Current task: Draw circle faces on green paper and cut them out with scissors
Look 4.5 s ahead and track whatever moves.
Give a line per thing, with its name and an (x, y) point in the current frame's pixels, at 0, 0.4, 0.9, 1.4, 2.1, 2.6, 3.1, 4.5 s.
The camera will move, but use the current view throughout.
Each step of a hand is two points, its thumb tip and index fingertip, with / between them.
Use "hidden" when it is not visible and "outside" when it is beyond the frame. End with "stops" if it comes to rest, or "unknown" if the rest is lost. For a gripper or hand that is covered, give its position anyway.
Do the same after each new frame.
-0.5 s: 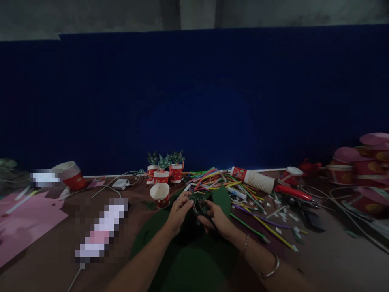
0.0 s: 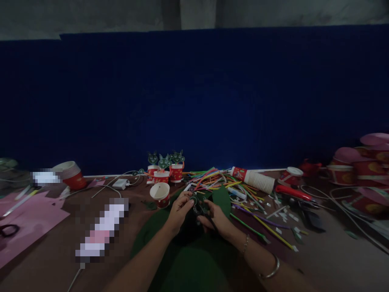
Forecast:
right hand: (195, 219)/(198, 207) (195, 218)/(198, 206) (196, 218)/(198, 208) (195, 219)/(198, 208) (195, 221)/(196, 209) (195, 220)/(196, 210) (195, 220)/(195, 210) (195, 223)/(196, 222)

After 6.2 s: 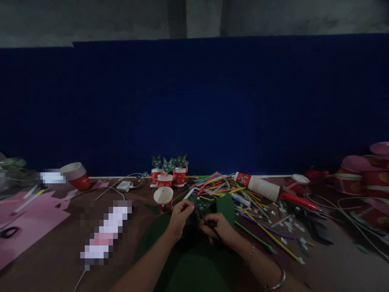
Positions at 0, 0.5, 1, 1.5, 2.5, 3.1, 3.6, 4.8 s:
green paper with drawn face: (203, 206) (202, 208) (204, 206) (204, 198) (195, 199) (194, 200) stops
black-handled scissors: (207, 223) (218, 209) (221, 207) (223, 206) (209, 216) stops
left hand: (195, 206)/(192, 210) (195, 218)/(200, 221) (201, 219)/(207, 217) (200, 219)/(206, 202) (193, 202)/(188, 207) (199, 207)/(195, 210) (201, 208)/(199, 212) (202, 209)/(198, 215)
right hand: (198, 228)/(202, 231) (209, 205)/(210, 206) (213, 204)/(214, 205) (215, 203)/(215, 200) (201, 217)/(202, 218) (200, 222)/(201, 222) stops

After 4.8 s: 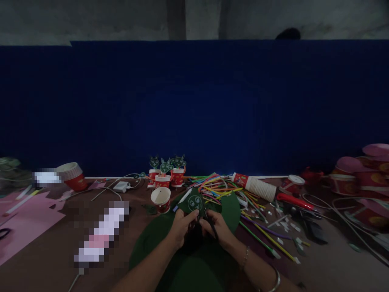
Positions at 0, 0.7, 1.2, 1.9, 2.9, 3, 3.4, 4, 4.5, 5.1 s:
left hand: (200, 210)/(195, 216) (198, 208)/(194, 212) (198, 208)/(197, 214) (197, 206)/(194, 216) (194, 205)/(192, 209) (194, 205)/(193, 209) (195, 206)/(193, 211) (193, 205)/(193, 204) stops

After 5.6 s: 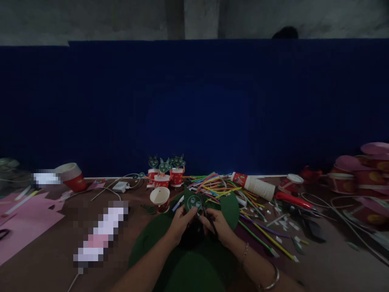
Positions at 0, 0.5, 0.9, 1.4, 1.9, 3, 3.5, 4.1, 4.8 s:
left hand: (198, 207)/(196, 209) (198, 209)/(195, 215) (195, 205)/(191, 213) (198, 208)/(196, 216) (197, 208)/(193, 216) (195, 205)/(193, 218) (196, 206)/(191, 220) (194, 203)/(192, 217) (194, 205)/(192, 217)
right hand: (198, 216)/(201, 222) (198, 218)/(201, 223) (198, 218)/(202, 223) (197, 219)/(200, 222) (196, 219)/(200, 222) (196, 219)/(200, 209) stops

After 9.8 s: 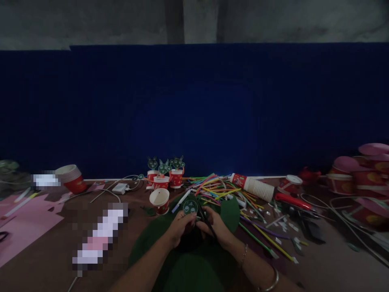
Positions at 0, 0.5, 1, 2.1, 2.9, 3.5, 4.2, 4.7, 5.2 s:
left hand: (198, 212)/(190, 225) (195, 213)/(187, 224) (192, 206)/(189, 219) (195, 209)/(190, 223) (196, 208)/(194, 221) (198, 206)/(194, 220) (197, 204)/(193, 219) (197, 204)/(196, 219) (197, 204)/(196, 218)
right hand: (195, 224)/(197, 213) (194, 224)/(197, 213) (195, 221)/(197, 211) (196, 220)/(198, 209) (197, 218)/(198, 209) stops

